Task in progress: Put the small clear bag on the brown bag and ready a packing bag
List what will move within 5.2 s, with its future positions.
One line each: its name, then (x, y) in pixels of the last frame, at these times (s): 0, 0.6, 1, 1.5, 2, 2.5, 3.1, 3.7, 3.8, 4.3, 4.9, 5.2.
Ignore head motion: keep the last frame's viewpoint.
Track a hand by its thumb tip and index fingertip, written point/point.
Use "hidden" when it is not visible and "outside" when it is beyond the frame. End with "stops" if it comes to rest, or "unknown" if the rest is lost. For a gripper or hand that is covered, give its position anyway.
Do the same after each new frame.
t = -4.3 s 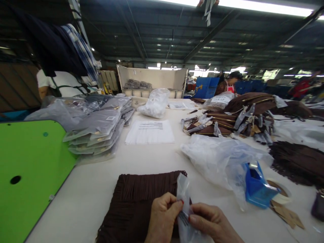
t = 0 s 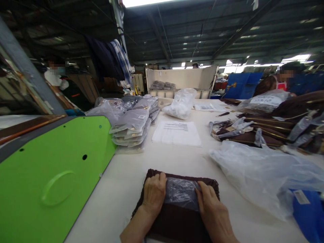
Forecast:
plastic-wrapped tassel with cardboard tag: hidden outside outside outside (62, 235) (175, 199) (173, 195) (168, 192) (170, 194) (167, 195) stops
left hand: (162, 178)/(164, 179) (186, 206)/(184, 183) (118, 239)/outside outside (107, 215)/(114, 219) (170, 225)/(171, 227) (164, 208)/(168, 196) (163, 199)/(164, 187) (166, 200)/(168, 194) (163, 176)/(167, 173) (170, 140)/(168, 139) (170, 137)/(169, 139)
right hand: (199, 190)/(198, 183) (188, 212)/(179, 203) (185, 211)/(181, 194) (188, 213)/(179, 205) (187, 212)/(179, 201) (182, 211)/(180, 197) (181, 210)/(183, 190) (184, 210)/(185, 193) (184, 212)/(185, 193) (199, 160)/(197, 154) (183, 139)/(184, 141) (183, 137)/(185, 140)

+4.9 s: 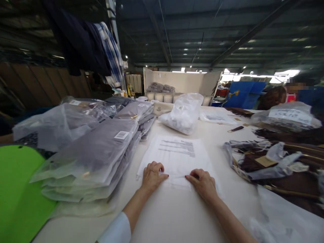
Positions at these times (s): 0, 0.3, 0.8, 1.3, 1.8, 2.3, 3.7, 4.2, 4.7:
frosted packing bag with printed text: (176, 159) (175, 160) (176, 164) (179, 172) (178, 182) (177, 185) (176, 208) (182, 223) (185, 216)
left hand: (165, 175)/(163, 173) (166, 171)/(164, 173) (173, 193)/(175, 180) (166, 187)/(166, 193) (168, 202)/(168, 208) (174, 206)/(165, 213) (111, 220)/(114, 219) (109, 242)/(105, 236) outside/(112, 242)
right hand: (187, 176)/(189, 178) (187, 170)/(189, 177) (192, 178)/(199, 183) (197, 209)/(191, 196) (196, 214)/(205, 215) (197, 216)/(210, 216) outside outside outside

